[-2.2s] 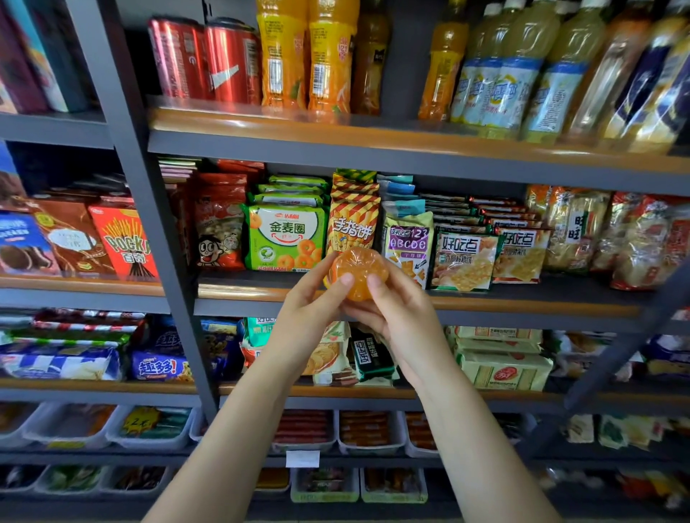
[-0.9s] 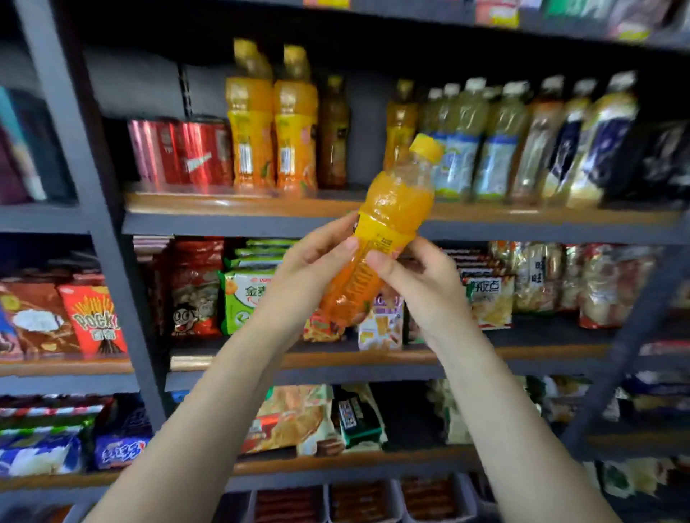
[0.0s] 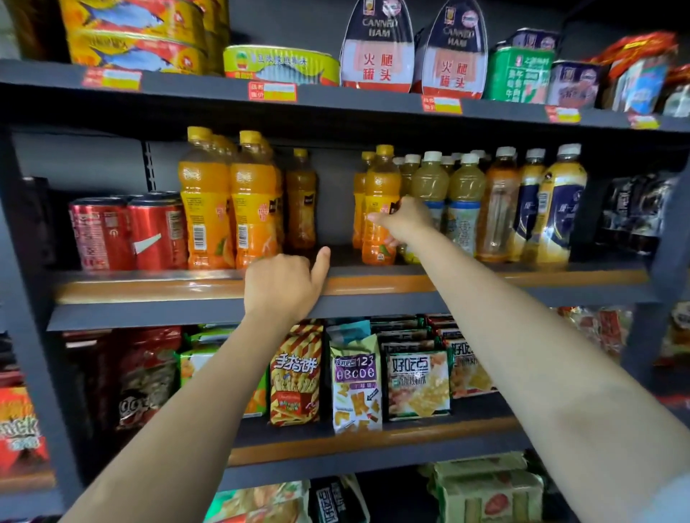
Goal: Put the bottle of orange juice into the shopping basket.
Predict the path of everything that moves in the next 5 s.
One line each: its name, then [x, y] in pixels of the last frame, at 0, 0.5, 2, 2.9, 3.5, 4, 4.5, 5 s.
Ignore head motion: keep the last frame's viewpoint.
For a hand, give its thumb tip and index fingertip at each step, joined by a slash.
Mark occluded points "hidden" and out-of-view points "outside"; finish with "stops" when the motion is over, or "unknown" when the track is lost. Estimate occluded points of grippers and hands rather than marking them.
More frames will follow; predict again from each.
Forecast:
orange juice bottle with yellow cap: [302, 201] [302, 201] [304, 202] [336, 227] [323, 397] [276, 437] [287, 445] [271, 439]
left hand: [326, 249]/[299, 289] [325, 250]/[300, 289] [302, 254]/[263, 214] [316, 258]/[314, 255] [303, 432]/[325, 424] [248, 468]/[290, 464] [296, 498]/[286, 467] [272, 487]/[275, 460]
right hand: [370, 215]/[389, 217] [363, 237]/[368, 222] [278, 207]/[297, 204] [305, 234]/[313, 229] [299, 395]/[293, 386] [286, 453]/[275, 434] [282, 444]/[291, 468] [285, 469]/[270, 461]

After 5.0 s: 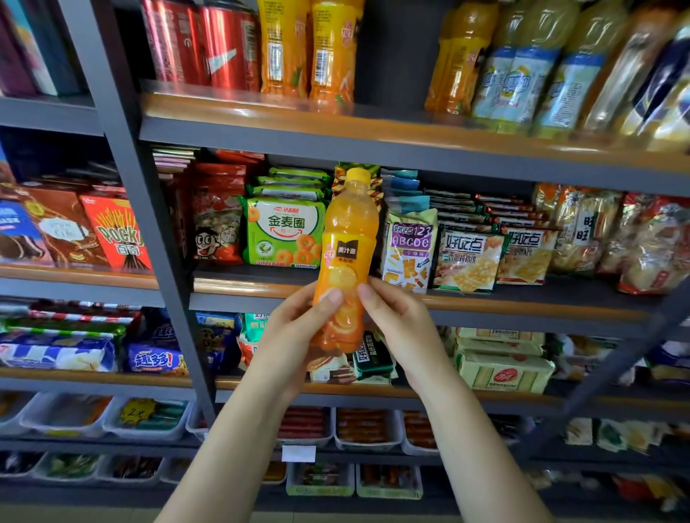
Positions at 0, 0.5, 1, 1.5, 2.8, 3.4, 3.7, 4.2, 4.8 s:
orange juice bottle with yellow cap: [347, 261] [340, 284] [344, 267] [335, 313] [352, 271] [350, 288] [359, 281] [426, 192] [563, 5]
left hand: [348, 295]/[344, 284] [354, 311]/[325, 269] [343, 292]/[322, 254] [333, 319]/[321, 302] [343, 275]/[350, 250] [346, 302]/[340, 267] [365, 309]/[347, 258] [440, 162]/[447, 137] [429, 78]/[425, 86]
right hand: [358, 286]/[343, 280] [346, 295]/[347, 263] [349, 290]/[354, 259] [359, 304]/[352, 303] [367, 271]/[358, 248] [369, 288]/[361, 259] [379, 281]/[371, 256] [434, 179]/[460, 112] [526, 15]/outside

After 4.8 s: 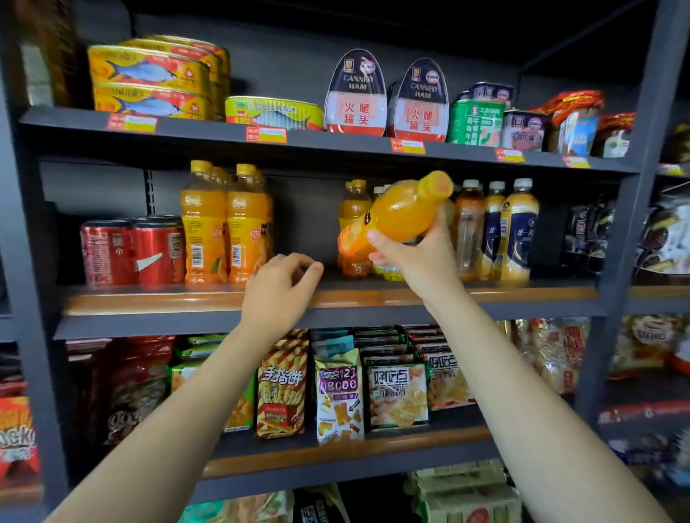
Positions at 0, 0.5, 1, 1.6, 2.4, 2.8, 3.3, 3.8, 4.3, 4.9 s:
orange juice bottle with yellow cap: [392, 218] [372, 229] [371, 230] [374, 224] stops
orange juice bottle with yellow cap: [249, 223] [249, 223] [249, 223] [249, 223] [284, 226] [276, 255] [263, 415] [275, 518] [300, 506] [313, 481]
left hand: [316, 263]/[317, 266] [315, 293]/[293, 297] [312, 294]/[292, 296] [262, 303]/[226, 269] [260, 302]/[228, 277] [261, 288]/[262, 272] [237, 425]/[241, 401] [264, 483]/[294, 485] outside/[305, 502] [310, 517]/[310, 481]
right hand: [364, 231]/[402, 199] [353, 226]/[387, 207] [360, 248]/[371, 243] [275, 250]/[284, 241] [276, 246]/[298, 222] [270, 271]/[282, 260] [278, 425]/[277, 400] [280, 460]/[281, 451] [302, 453]/[308, 442] [312, 451]/[316, 434]

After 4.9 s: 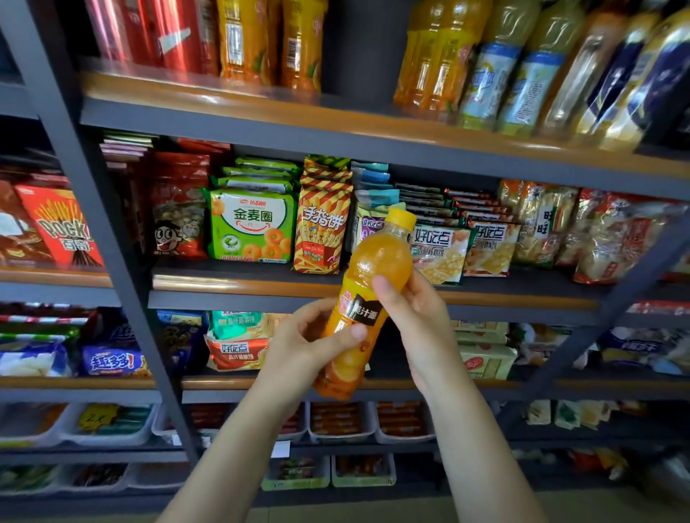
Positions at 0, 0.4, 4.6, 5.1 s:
orange juice bottle with yellow cap: [367, 304] [384, 287] [379, 234] [363, 222]
left hand: [364, 330]/[359, 305] [377, 299]/[368, 284] unknown
right hand: [371, 277]/[369, 266] [395, 256]/[380, 254] [364, 259]/[368, 216] [362, 247]/[368, 200]

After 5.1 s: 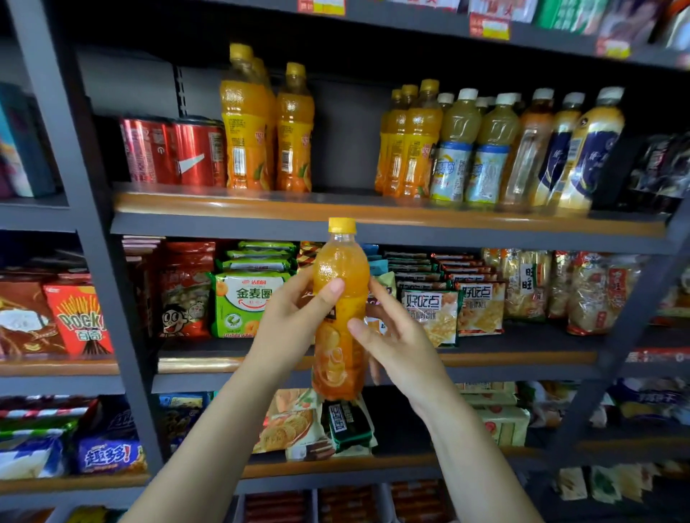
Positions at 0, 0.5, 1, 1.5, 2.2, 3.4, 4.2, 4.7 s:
orange juice bottle with yellow cap: [341, 311] [452, 130] [386, 137] [370, 140] [366, 136] stops
orange juice bottle with yellow cap: [294, 129] [294, 129] [294, 129] [294, 129] [294, 129] [333, 123] [336, 304] [346, 361]
left hand: [340, 273]/[340, 266] [332, 168]/[335, 163] [329, 196]/[309, 208] [326, 194]/[309, 206] [325, 193]/[309, 203] [325, 195]/[306, 205] [321, 293]/[327, 285] [349, 372]/[351, 348]
right hand: [350, 321]/[354, 277] [416, 154]/[435, 141] [373, 145]/[390, 138] [371, 151]/[380, 152] [340, 122]/[357, 136] [322, 133]/[334, 124] [350, 286]/[335, 305] [359, 341]/[345, 340]

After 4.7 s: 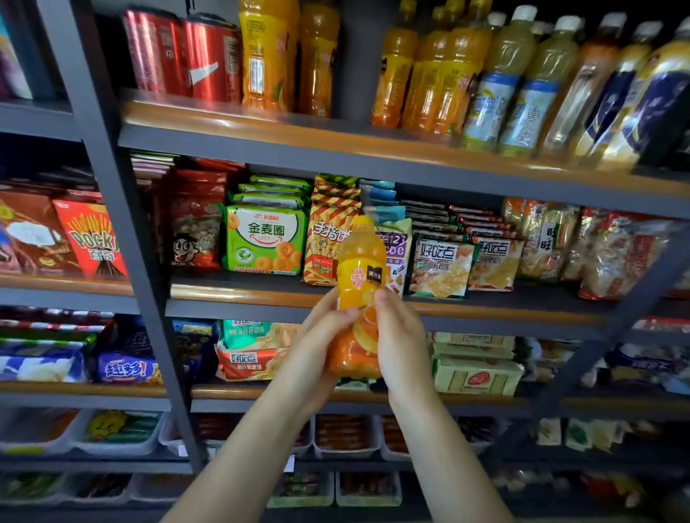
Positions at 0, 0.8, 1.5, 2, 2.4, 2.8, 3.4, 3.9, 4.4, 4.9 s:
orange juice bottle with yellow cap: [361, 299] [395, 293] [410, 289] [429, 273] [472, 220] [465, 158] [472, 111] [432, 186] [462, 114] [478, 91]
left hand: [363, 310]/[365, 289] [399, 301]/[399, 296] [398, 293]/[408, 283] [406, 274]/[420, 269] [460, 296]/[439, 214] [449, 159]/[432, 138] [457, 66]/[454, 86] [413, 141]/[422, 138] [428, 136]/[433, 91] [446, 121]/[450, 71]
right hand: [375, 281]/[360, 280] [393, 304]/[393, 268] [414, 291]/[400, 276] [439, 275]/[414, 267] [476, 215]/[445, 223] [476, 182]/[473, 141] [519, 77]/[468, 83] [449, 136]/[434, 161] [460, 152]/[468, 99] [486, 122]/[483, 77]

